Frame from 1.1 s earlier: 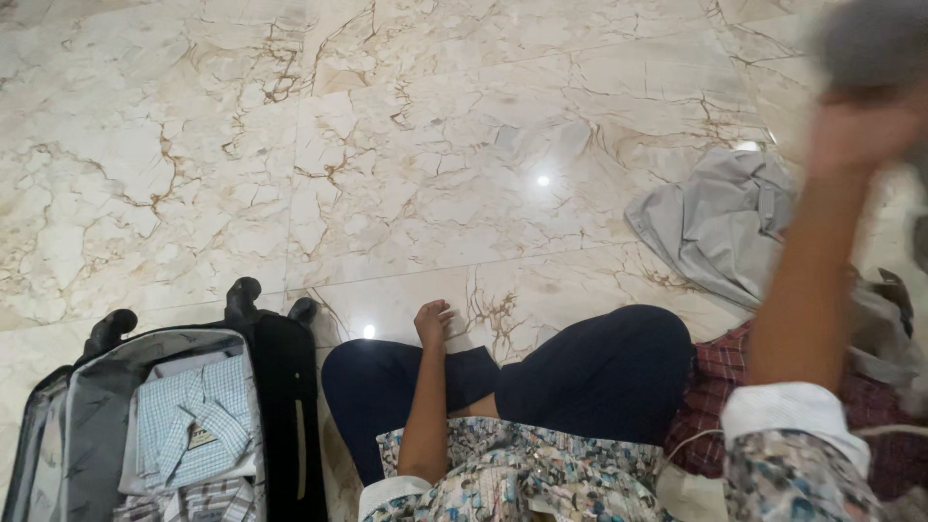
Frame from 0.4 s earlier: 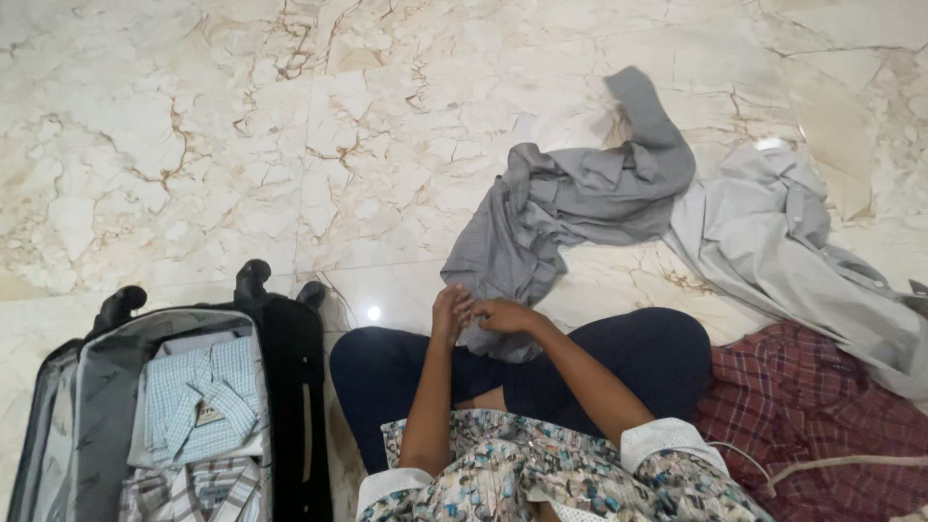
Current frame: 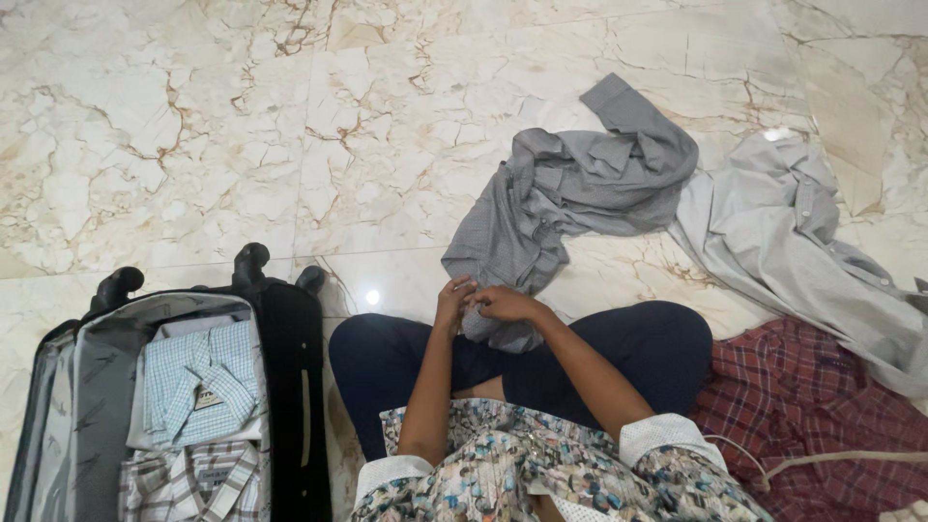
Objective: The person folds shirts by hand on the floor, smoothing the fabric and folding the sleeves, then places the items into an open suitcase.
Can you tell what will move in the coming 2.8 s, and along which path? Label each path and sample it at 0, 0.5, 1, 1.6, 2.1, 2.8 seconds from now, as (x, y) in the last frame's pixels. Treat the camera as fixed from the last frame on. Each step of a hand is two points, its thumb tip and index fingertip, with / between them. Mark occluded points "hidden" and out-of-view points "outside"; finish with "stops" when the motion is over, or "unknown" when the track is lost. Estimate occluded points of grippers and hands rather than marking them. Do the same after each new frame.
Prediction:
dark grey shirt: (566, 191) (565, 194) (565, 193) (561, 188) (553, 195) (541, 196)
left hand: (475, 281)/(472, 272) (473, 283)/(471, 273) (476, 282)/(472, 273) (465, 277)/(466, 267) (396, 247)/(401, 248) (423, 272)/(426, 265)
right hand: (485, 315)/(472, 308) (483, 315)/(471, 310) (481, 317)/(470, 312) (496, 255)/(495, 236) (478, 274)/(477, 247) (463, 305)/(461, 253)

